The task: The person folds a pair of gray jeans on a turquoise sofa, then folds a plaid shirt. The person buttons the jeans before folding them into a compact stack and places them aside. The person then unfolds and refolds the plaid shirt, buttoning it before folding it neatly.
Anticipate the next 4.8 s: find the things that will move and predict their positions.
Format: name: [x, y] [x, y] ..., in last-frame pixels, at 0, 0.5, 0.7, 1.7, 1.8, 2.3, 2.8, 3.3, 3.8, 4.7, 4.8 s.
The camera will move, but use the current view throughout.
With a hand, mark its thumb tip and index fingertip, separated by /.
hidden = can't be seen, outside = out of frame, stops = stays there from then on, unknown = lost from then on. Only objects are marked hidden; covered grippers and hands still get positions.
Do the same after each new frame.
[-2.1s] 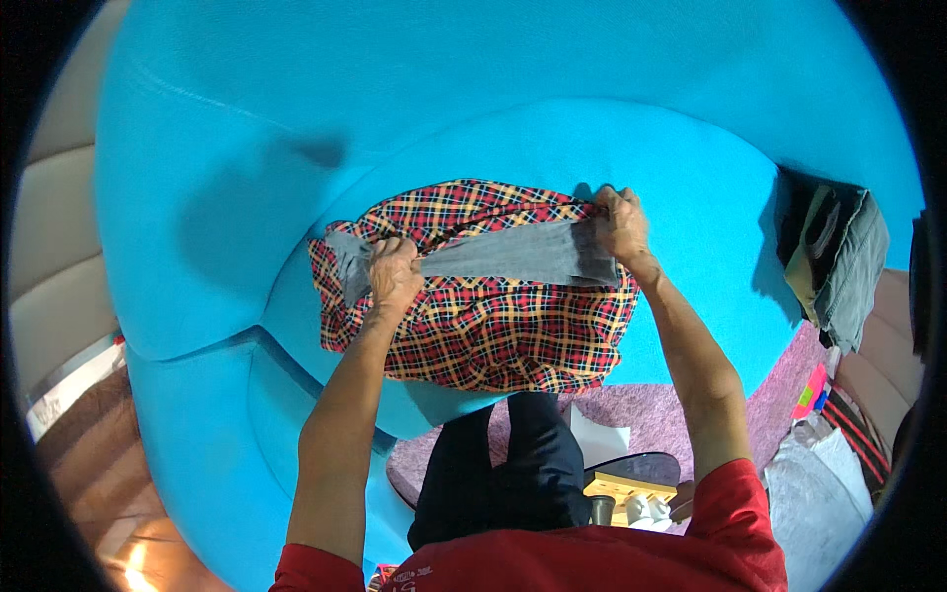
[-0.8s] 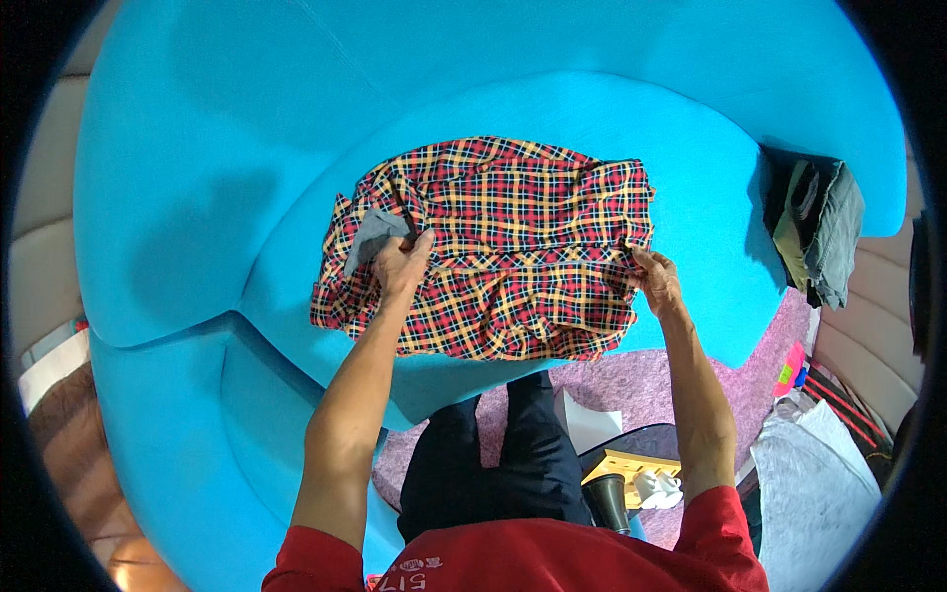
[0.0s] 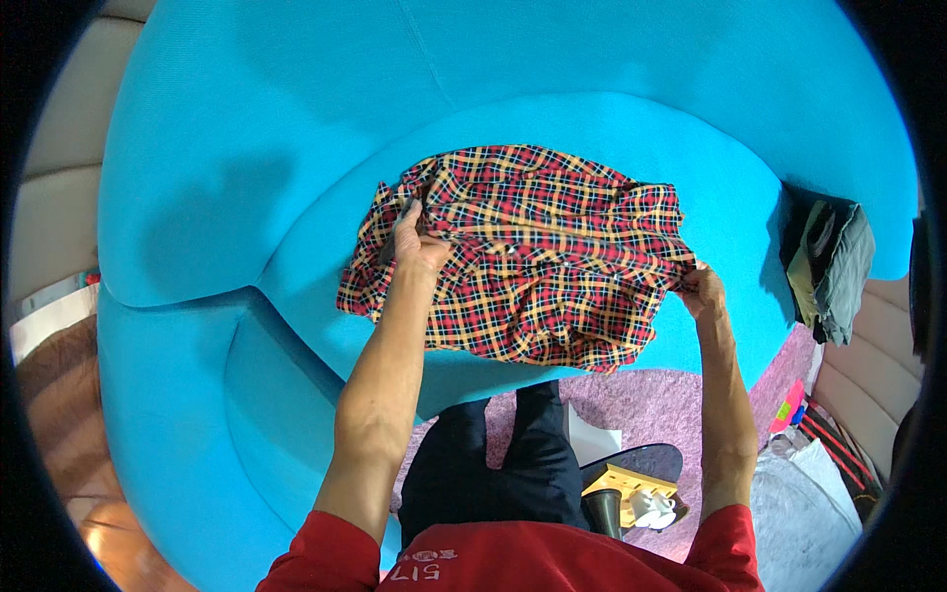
red plaid shirt: [521, 256] [527, 252] [533, 251] [532, 252] [534, 251] [531, 252] [528, 253] [507, 253] [490, 239] stops
left hand: [414, 203]/[415, 209] [382, 176]/[372, 177] [400, 199]/[389, 199] [397, 229]/[396, 233] [394, 224]/[394, 226] [408, 208]/[401, 216] [396, 233]/[372, 237] [391, 228]/[389, 228] [393, 256]/[390, 239] [389, 273]/[384, 258] [388, 276]/[386, 261]
right hand: [687, 273]/[683, 259] [739, 207]/[749, 206] [700, 243]/[707, 237] [673, 253]/[675, 255] [677, 253]/[679, 256] [676, 257]/[677, 259] [682, 255]/[684, 256] [671, 242]/[682, 244] [409, 227]/[417, 204] [411, 237]/[395, 219] [409, 243]/[394, 227]

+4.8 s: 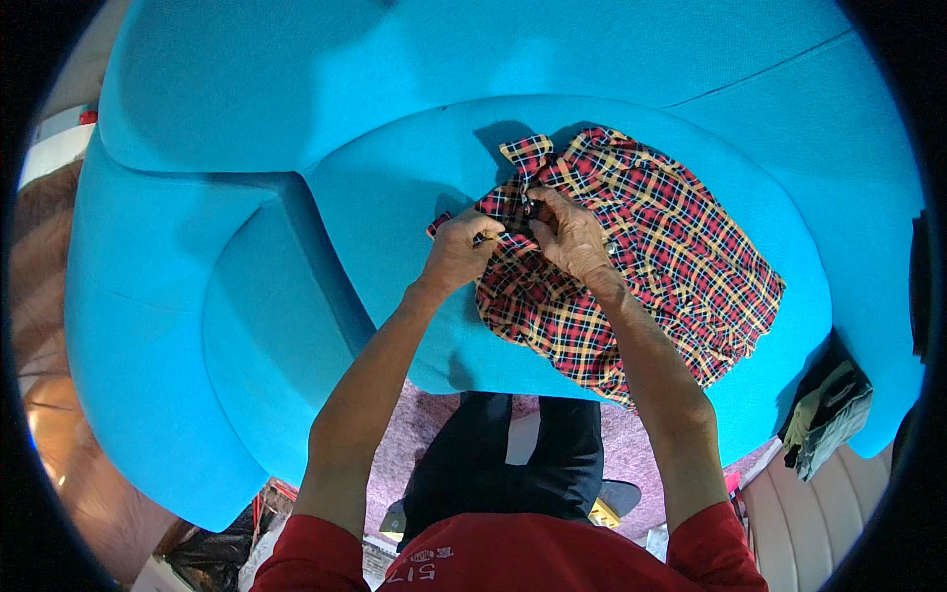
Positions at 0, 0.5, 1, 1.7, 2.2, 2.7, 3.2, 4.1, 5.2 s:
left hand: [496, 245]/[499, 226] [486, 232]/[489, 222] [495, 237]/[501, 217] [498, 221]/[499, 215] [486, 219]/[484, 217] [510, 202]/[513, 195] [501, 202]/[503, 188] [503, 196]/[509, 190] [512, 209]/[511, 209]
right hand: [540, 222]/[533, 196] [528, 209]/[528, 192] [523, 208]/[523, 199] [520, 217]/[519, 221] [525, 216]/[525, 223] [528, 201]/[519, 192] [520, 204]/[515, 193] [516, 206]/[519, 198] [519, 213]/[515, 206]

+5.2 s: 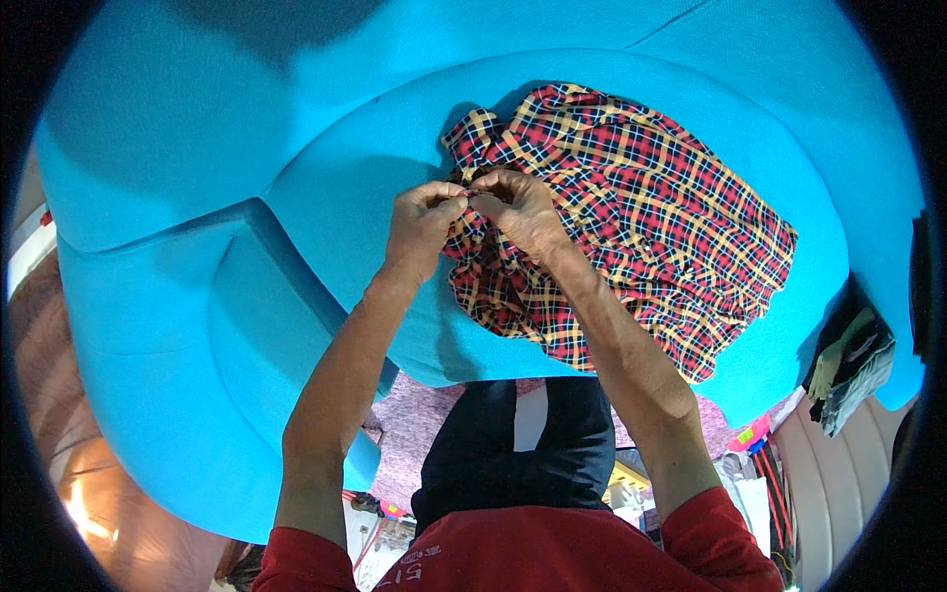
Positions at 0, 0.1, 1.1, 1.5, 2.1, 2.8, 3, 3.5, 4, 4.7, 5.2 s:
left hand: [467, 200]/[469, 197] [469, 201]/[467, 198] [464, 198]/[460, 185] [467, 204]/[469, 198] [475, 193]/[474, 192] [470, 197]/[471, 188] [466, 200]/[464, 187] [456, 206]/[456, 194] [521, 232]/[524, 219] [501, 221]/[506, 217] [498, 222]/[504, 214]
right hand: [478, 200]/[474, 193] [478, 199]/[474, 193] [479, 200]/[481, 194] [485, 194]/[485, 187] [487, 196]/[486, 183] [487, 195]/[497, 182] [479, 197]/[482, 188] [524, 232]/[520, 214] [542, 237]/[539, 227] [539, 229]/[534, 219] [527, 215]/[524, 205]

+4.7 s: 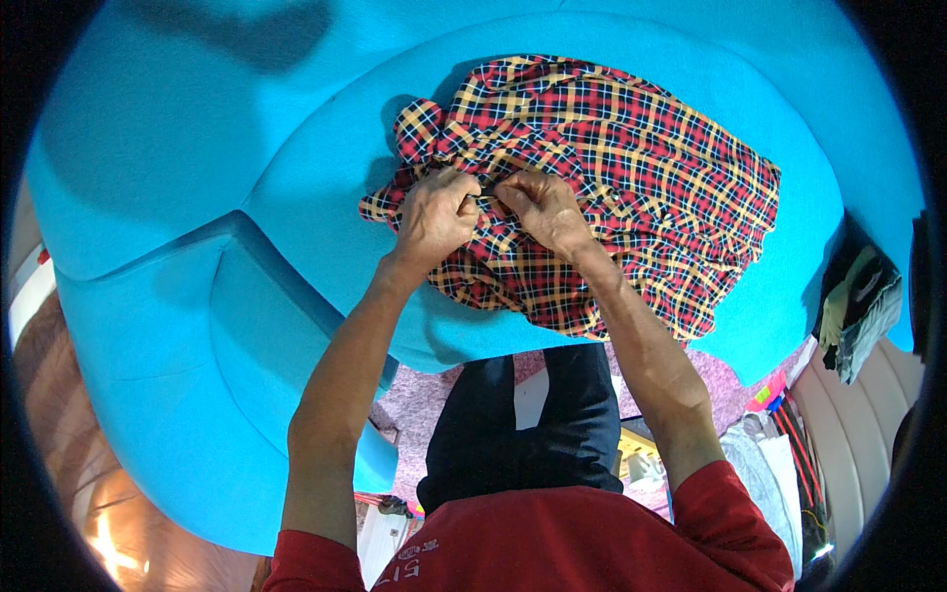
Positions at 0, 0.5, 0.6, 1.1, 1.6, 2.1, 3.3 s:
left hand: [465, 196]/[469, 190] [462, 197]/[465, 188] [463, 196]/[466, 187] [454, 197]/[461, 183] [480, 175]/[483, 168] [480, 176]/[482, 169] [472, 173]/[478, 167]
right hand: [504, 197]/[498, 189] [491, 186]/[487, 178] [489, 185]/[488, 178] [477, 186]/[482, 180] [492, 169]/[490, 164] stops

